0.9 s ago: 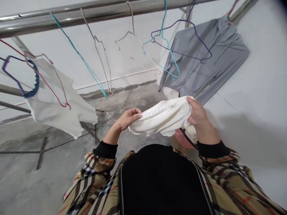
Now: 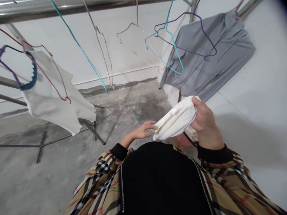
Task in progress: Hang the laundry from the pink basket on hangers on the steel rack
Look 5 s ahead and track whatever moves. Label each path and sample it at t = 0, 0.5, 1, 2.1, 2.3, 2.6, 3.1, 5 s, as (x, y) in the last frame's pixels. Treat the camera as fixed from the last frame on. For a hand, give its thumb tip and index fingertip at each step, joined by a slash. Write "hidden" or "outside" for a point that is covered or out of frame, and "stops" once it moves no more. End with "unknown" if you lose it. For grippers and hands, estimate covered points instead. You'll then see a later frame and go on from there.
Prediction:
white sleeveless top: (176, 119) (173, 122) (154, 122) (140, 124) (147, 126) (150, 131) (156, 129) hidden
pinkish-red wire hanger: (45, 70) (45, 70) (45, 70) (45, 70) (45, 70) (45, 70) (45, 70) (25, 49)
left hand: (152, 134)/(157, 130) (144, 121)/(145, 121) (126, 111)/(127, 112) (129, 104)/(130, 107) (145, 112)/(146, 113) (152, 117)/(151, 117) (147, 127)/(147, 125) unknown
right hand: (190, 97)/(188, 102) (192, 101)/(191, 104) (173, 120)/(170, 118) (149, 146)/(146, 144) (152, 125)/(150, 112) (150, 122)/(151, 124) (157, 118)/(155, 122) (47, 73)/(42, 71)

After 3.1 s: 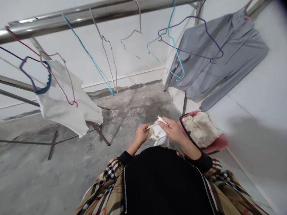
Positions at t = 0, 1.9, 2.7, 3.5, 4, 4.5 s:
white sleeveless top: (158, 133) hidden (119, 128) (134, 139) (140, 132) (143, 133)
pinkish-red wire hanger: (57, 76) (41, 59) (145, 130) (146, 132) (147, 121) (158, 126)
right hand: (158, 122)/(157, 125) (58, 79)/(54, 78) (155, 135)/(152, 135) (146, 134)/(144, 136) (160, 124)/(160, 124) unknown

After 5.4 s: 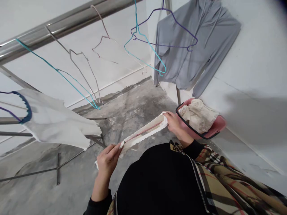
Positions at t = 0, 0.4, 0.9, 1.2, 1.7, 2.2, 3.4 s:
white sleeveless top: (143, 134) (142, 134) (144, 130) (153, 129) (150, 127) (125, 137) (85, 113)
pinkish-red wire hanger: (143, 133) (136, 130) (133, 128) (133, 126) (130, 120) (110, 137) (15, 88)
left hand: (120, 148)/(122, 144) (120, 144)/(120, 142) (115, 138)/(116, 134) (112, 139)/(108, 132) (98, 141)/(95, 137) (127, 134)/(130, 130) (28, 101)/(37, 98)
right hand: (163, 114)/(162, 114) (164, 118)/(161, 112) (165, 123)/(162, 122) (169, 124)/(165, 123) (166, 121)/(163, 120) (138, 142)/(136, 140) (157, 139)/(152, 137)

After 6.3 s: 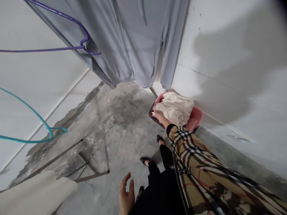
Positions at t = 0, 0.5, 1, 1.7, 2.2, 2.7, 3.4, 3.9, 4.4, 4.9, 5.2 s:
cream lace top: hidden (181, 114) (176, 154) outside outside outside outside outside outside outside outside
left hand: (131, 180)/(129, 175) (144, 156)/(141, 146) (139, 151)/(142, 143) outside/(83, 200) outside/(101, 211) outside outside outside outside outside outside

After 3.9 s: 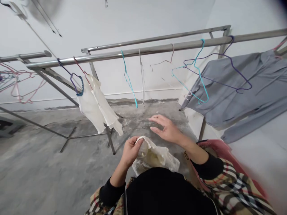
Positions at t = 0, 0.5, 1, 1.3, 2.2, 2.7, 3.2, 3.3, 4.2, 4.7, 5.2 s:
cream lace top: (155, 158) (135, 159) (139, 156) (137, 150) (145, 147) (150, 141) (157, 148) (157, 146) (149, 145) (150, 142) (153, 142)
turquoise wire hanger: (130, 84) (127, 79) (124, 93) (147, 143) (179, 151) (168, 146) (163, 134) (162, 135) (155, 133) (151, 131) (147, 131)
left hand: (144, 138)/(145, 141) (132, 145)/(134, 144) (126, 141)/(126, 139) (125, 132)/(127, 133) (136, 126)/(135, 123) (158, 148)/(161, 142) (150, 137)/(151, 133) (148, 136)/(149, 132) (138, 135)/(140, 131) (133, 133)/(135, 130) (133, 137)/(134, 135)
right hand: (151, 128)/(147, 121) (128, 95)/(131, 86) (140, 115)/(136, 114) (156, 151)/(154, 146) (179, 151)/(173, 154) (160, 146)/(159, 153) (170, 137)/(170, 134) (173, 138)/(174, 137) (169, 136)/(168, 137) (174, 136)/(174, 137) (177, 140)/(178, 142)

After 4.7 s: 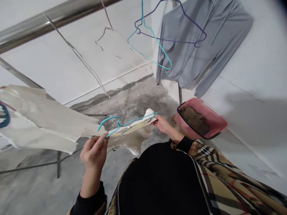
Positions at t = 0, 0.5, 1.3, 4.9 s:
cream lace top: (131, 135) (134, 132) (152, 129) (77, 117)
turquoise wire hanger: (128, 124) (124, 127) (123, 133) hidden
khaki garment: (196, 120) (196, 120) hidden (201, 113)
left hand: (106, 138)/(107, 134) (111, 139)/(111, 136) (111, 138)/(112, 136) (196, 112)/(195, 114)
right hand: (154, 116)/(154, 117) (156, 119)/(157, 121) (165, 122)/(167, 125) (189, 126)/(188, 126)

